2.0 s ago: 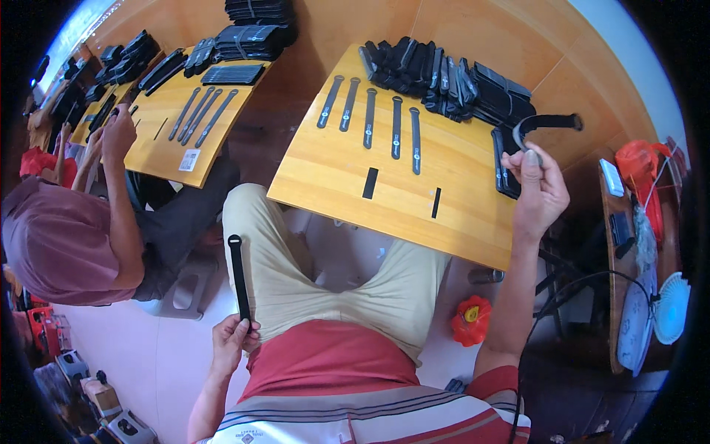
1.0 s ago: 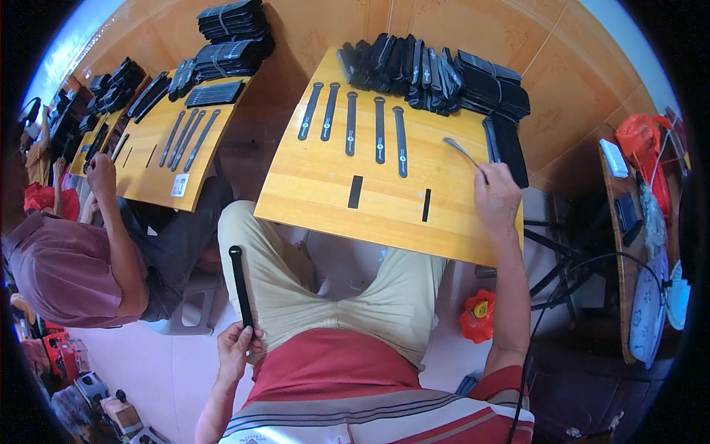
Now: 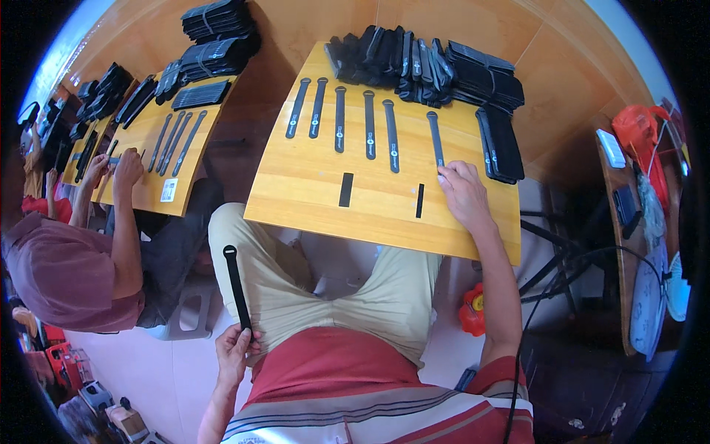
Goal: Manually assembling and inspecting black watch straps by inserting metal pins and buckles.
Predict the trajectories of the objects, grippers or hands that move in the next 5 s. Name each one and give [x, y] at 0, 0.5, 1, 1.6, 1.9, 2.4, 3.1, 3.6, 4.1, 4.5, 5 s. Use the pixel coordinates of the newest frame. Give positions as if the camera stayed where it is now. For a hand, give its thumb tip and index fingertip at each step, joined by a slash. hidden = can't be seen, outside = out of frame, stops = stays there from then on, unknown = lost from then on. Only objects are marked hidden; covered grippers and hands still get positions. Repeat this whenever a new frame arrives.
black strap: [236, 290] [241, 287] [246, 273] [237, 290] [243, 285] [248, 282] stops
left hand: [247, 330]/[255, 331] [252, 329]/[258, 328] [266, 321]/[260, 320] [274, 330]/[269, 326] [275, 327]/[272, 324] [278, 326]/[274, 322] [282, 326]/[278, 322] stops
right hand: [443, 180]/[443, 171] [437, 172]/[435, 163] [276, 319]/[269, 306] [281, 335]/[269, 316] [284, 329]/[273, 314] [286, 327]/[277, 316] [290, 327]/[278, 316] [292, 328]/[281, 315] [295, 323]/[282, 313] stops

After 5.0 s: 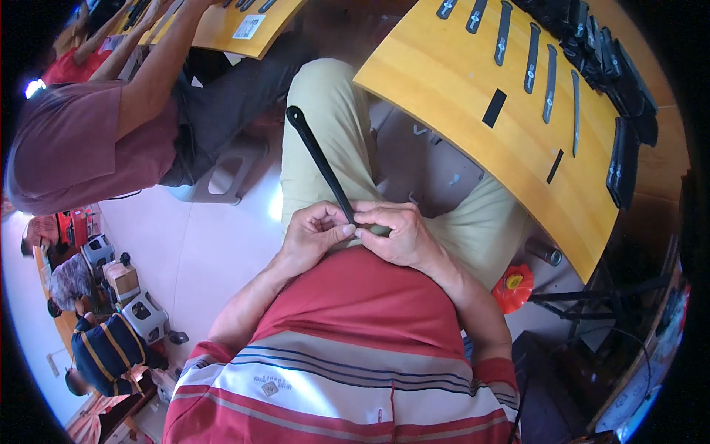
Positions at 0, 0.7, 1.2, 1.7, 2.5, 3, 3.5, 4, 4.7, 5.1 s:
black strap: [324, 166] [333, 156] [335, 157] [328, 162] [318, 162] [327, 159] [323, 167] [323, 166] [329, 163] [329, 162]

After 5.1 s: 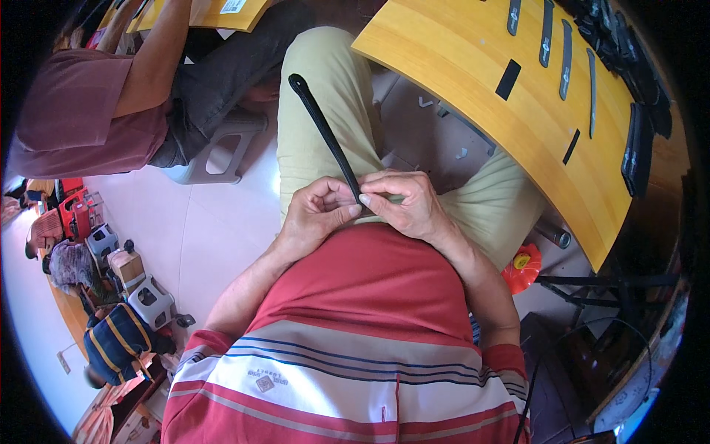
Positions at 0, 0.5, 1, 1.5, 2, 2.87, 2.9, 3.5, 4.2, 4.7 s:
black strap: [328, 135] [327, 135] [322, 141] [321, 141] [315, 145] [331, 142] [332, 141] [328, 141] stops
left hand: [354, 210]/[353, 196] [349, 200]/[352, 196] [348, 200]/[352, 199] [352, 200]/[353, 198] [351, 200]/[351, 198] [345, 196]/[346, 195] [345, 197]/[347, 196] [347, 203]/[348, 200] [350, 205]/[351, 204] unknown

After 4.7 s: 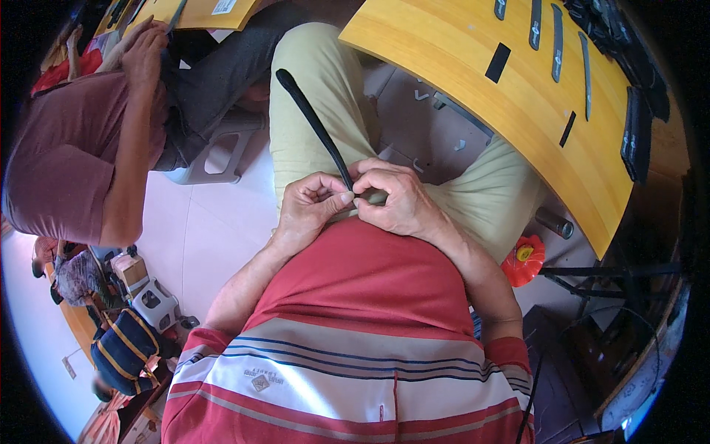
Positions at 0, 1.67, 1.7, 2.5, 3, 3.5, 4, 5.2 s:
black strap: [319, 130] [318, 130] [318, 130] [311, 126] [313, 129] [308, 134] stops

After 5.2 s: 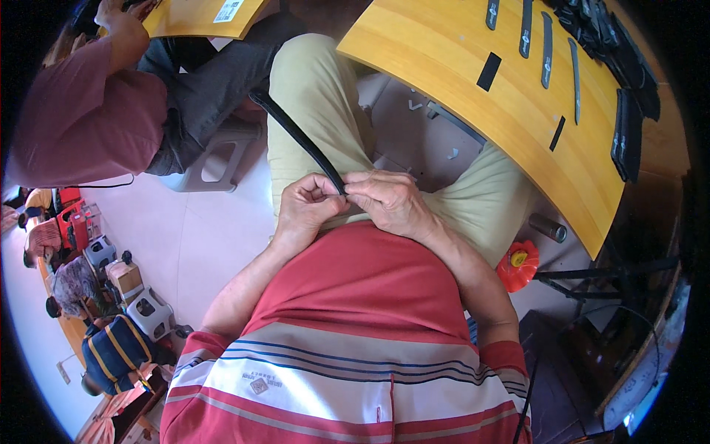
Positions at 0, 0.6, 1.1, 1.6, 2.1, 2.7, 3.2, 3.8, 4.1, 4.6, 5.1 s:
black strap: [303, 139] [313, 137] [320, 131] [303, 138] [310, 134] [306, 137] [328, 181] [286, 169] [291, 176] [298, 162] [298, 156]
black strap: hidden hidden hidden hidden hidden hidden [346, 166] [413, 39] [321, 109] [292, 132] [298, 136]
left hand: [342, 199]/[337, 193] [343, 204]/[340, 195] [337, 193]/[346, 187] [338, 188]/[345, 186] [341, 189]/[348, 191] [344, 190]/[345, 197] [296, 242]/[295, 244] [290, 232]/[291, 243] [301, 234]/[297, 250] [321, 211]/[330, 229] [328, 193]/[328, 193]
right hand: [355, 198]/[351, 189] [361, 200]/[350, 196] [355, 197]/[348, 177] [355, 188]/[349, 179] [357, 184]/[355, 177] [349, 184]/[347, 175] [400, 116]/[404, 116] [500, 115]/[496, 102] [395, 157]/[400, 145] [356, 166]/[360, 152] [357, 162]/[362, 153]

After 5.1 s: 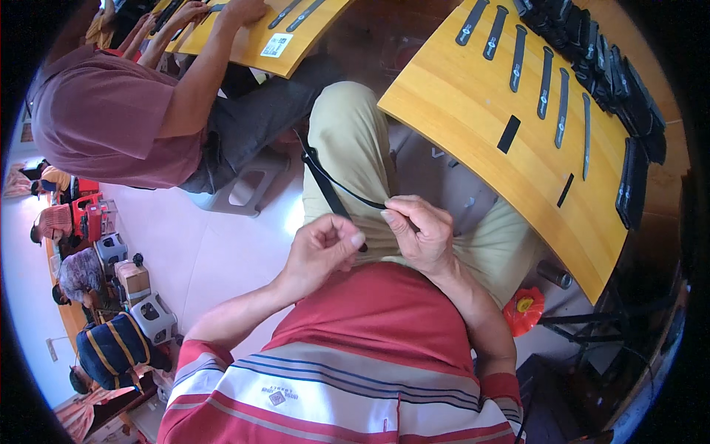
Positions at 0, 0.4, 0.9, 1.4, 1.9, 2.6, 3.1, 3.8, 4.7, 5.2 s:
black strap: [336, 183] [347, 152] [365, 153] [366, 159] [371, 165] [376, 164] [376, 164] [387, 170] [407, 172] [403, 172]
left hand: [358, 237]/[356, 236] [367, 214]/[373, 209] [365, 224]/[368, 219] [365, 229]/[368, 225] [361, 228]/[370, 226] [362, 231]/[372, 230] [362, 232]/[373, 230] [364, 233]/[373, 231] [373, 241]/[379, 229] [368, 243]/[369, 235]
right hand: [386, 212]/[392, 204] [383, 224]/[387, 214] [384, 234]/[379, 223] [382, 236]/[378, 227] [380, 239]/[377, 229] [376, 242]/[377, 233] [377, 243]/[377, 235] [380, 247]/[376, 239] [382, 237]/[393, 225] [382, 237]/[391, 230]

